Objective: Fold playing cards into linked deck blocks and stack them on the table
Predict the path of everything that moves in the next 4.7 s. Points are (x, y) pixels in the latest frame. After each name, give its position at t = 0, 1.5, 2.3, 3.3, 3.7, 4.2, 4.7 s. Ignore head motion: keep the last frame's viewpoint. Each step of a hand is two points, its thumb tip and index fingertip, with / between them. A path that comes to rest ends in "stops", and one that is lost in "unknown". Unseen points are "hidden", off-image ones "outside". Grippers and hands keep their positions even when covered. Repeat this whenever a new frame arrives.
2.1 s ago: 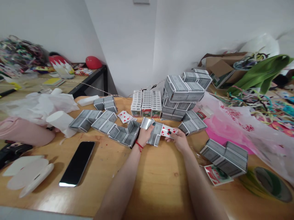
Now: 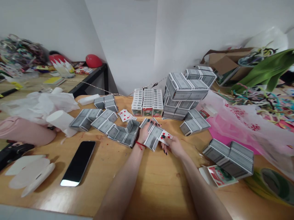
linked piece of folded gray cards: (153, 136) (154, 140) (152, 139) (151, 139) stops
red hearts playing card: (165, 137) (163, 143) (162, 141) (166, 140) (162, 143) (159, 146) (160, 146)
right hand: (163, 137)/(163, 146) (161, 142)/(163, 145) (161, 141)/(162, 144) (163, 140)/(165, 143) (162, 145)/(162, 147) (155, 150)/(158, 150) (157, 150)/(159, 151)

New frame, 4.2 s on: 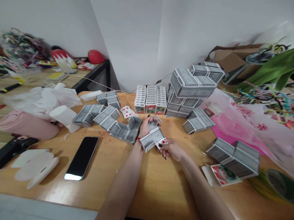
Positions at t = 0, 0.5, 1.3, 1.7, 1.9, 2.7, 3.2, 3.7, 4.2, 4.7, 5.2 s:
linked piece of folded gray cards: (152, 138) (154, 138) (153, 136) (154, 136) (155, 134) (166, 123) (168, 132) (172, 136) (173, 137) (174, 138) (175, 139)
red hearts playing card: (162, 144) (163, 143) (162, 138) (163, 139) (164, 136) (163, 113) (165, 121) (168, 125) (169, 127) (168, 128) hidden
left hand: (151, 117)/(150, 123) (153, 118)/(152, 124) (147, 116)/(148, 122) (149, 116)/(149, 123) (148, 116)/(151, 119) (159, 122)/(159, 120) (164, 127)/(163, 123) (167, 130)/(167, 126) (168, 131)/(168, 128) (170, 131)/(169, 130) (169, 131)/(170, 130)
right hand: (158, 147)/(161, 148) (159, 147)/(161, 149) (161, 140)/(162, 143) (161, 141)/(162, 145) (164, 138)/(165, 140) (182, 125)/(175, 125) (173, 128)/(174, 127) stops

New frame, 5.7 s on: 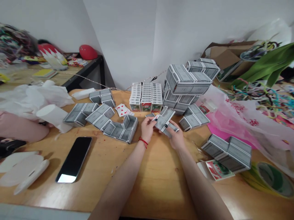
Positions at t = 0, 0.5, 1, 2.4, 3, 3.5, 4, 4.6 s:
left hand: (156, 121)/(155, 119) (157, 122)/(158, 118) (159, 125)/(160, 123) (157, 125)/(153, 126) (159, 125)/(157, 127) (161, 124)/(160, 125) (161, 125)/(160, 126) (161, 131)/(160, 130)
right hand: (170, 126)/(170, 121) (168, 127)/(169, 124) (169, 128)/(169, 125) (166, 131)/(166, 128) (169, 128)/(170, 124) (170, 126)/(171, 122) (171, 126)/(172, 122) (169, 128)/(170, 124)

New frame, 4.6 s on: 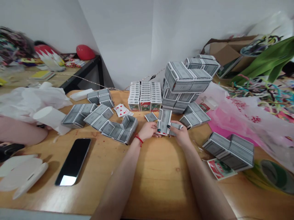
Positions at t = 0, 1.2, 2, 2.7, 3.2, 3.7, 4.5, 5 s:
linked piece of folded gray cards: (165, 122) (167, 121) (165, 121) (163, 121) (163, 121) (167, 114) (167, 121) (159, 121)
gray-backed red-suit playing card: (121, 110) (121, 110) (121, 110) (125, 111) (122, 111) (161, 126) (166, 123) (168, 119)
left hand: (161, 131)/(160, 130) (160, 123)/(161, 119) (152, 126)/(157, 117) (124, 116)/(123, 112) (123, 101)/(122, 100) (162, 125)/(161, 122) (158, 124)/(160, 121) (152, 122)/(150, 117)
right hand: (169, 127)/(170, 123) (169, 125)/(169, 122) (168, 126)/(168, 122) (166, 126)/(166, 124) (167, 125)/(167, 126) (170, 122)/(168, 128) (171, 123)/(171, 124) (176, 122)/(175, 123)

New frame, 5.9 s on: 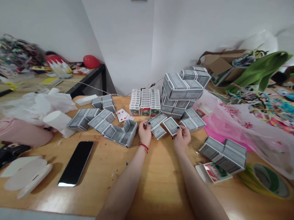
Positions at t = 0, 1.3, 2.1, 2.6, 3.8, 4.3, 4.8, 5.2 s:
linked piece of folded gray cards: (157, 125) (153, 129) (156, 131) (156, 130) (157, 132) (157, 133) stops
gray-backed red-suit playing card: (171, 126) (168, 124) (169, 123) (169, 126) (165, 128) (164, 131) (165, 134) (165, 133)
left hand: (149, 125)/(148, 121) (156, 127)/(158, 127) (154, 124)/(154, 125) (153, 124)/(152, 122) (153, 125)/(153, 121) (154, 126)/(152, 119) (155, 128)/(154, 120) (155, 128)/(155, 121)
right hand: (179, 128)/(179, 127) (172, 129)/(173, 127) (171, 128)/(171, 127) (170, 128)/(171, 127) (168, 129)/(167, 126) (168, 132)/(165, 127) (168, 133)/(164, 130) (168, 131)/(164, 131)

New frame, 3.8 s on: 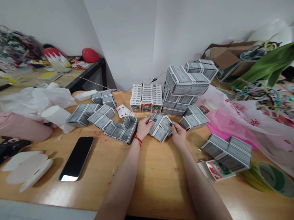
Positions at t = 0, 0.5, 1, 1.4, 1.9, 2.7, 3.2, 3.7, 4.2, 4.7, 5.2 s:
linked piece of folded gray cards: (158, 128) (158, 129) (157, 131) (158, 131) (159, 129) (161, 132) (163, 132) (162, 134) (164, 137) (163, 139) (164, 139)
gray-backed red-suit playing card: (167, 125) (166, 127) (166, 131) (167, 130) (168, 126) (169, 128) (169, 129) (169, 130) (168, 131) (167, 130) (166, 128)
left hand: (155, 121)/(154, 118) (155, 123)/(154, 115) (156, 124)/(156, 116) (157, 125)/(156, 117) (154, 123)/(155, 115) (158, 126)/(159, 119) (159, 126)/(159, 119) (161, 128)/(159, 125) (166, 131)/(165, 129) (164, 132)/(165, 128) (166, 136)/(165, 128)
right hand: (170, 126)/(169, 123) (170, 128)/(167, 123) (169, 130)/(166, 126) (169, 128)/(166, 127) (170, 127)/(172, 131) (169, 126)/(172, 133) (169, 126)/(171, 132) (168, 133)/(169, 134) (167, 131)/(168, 134) stops

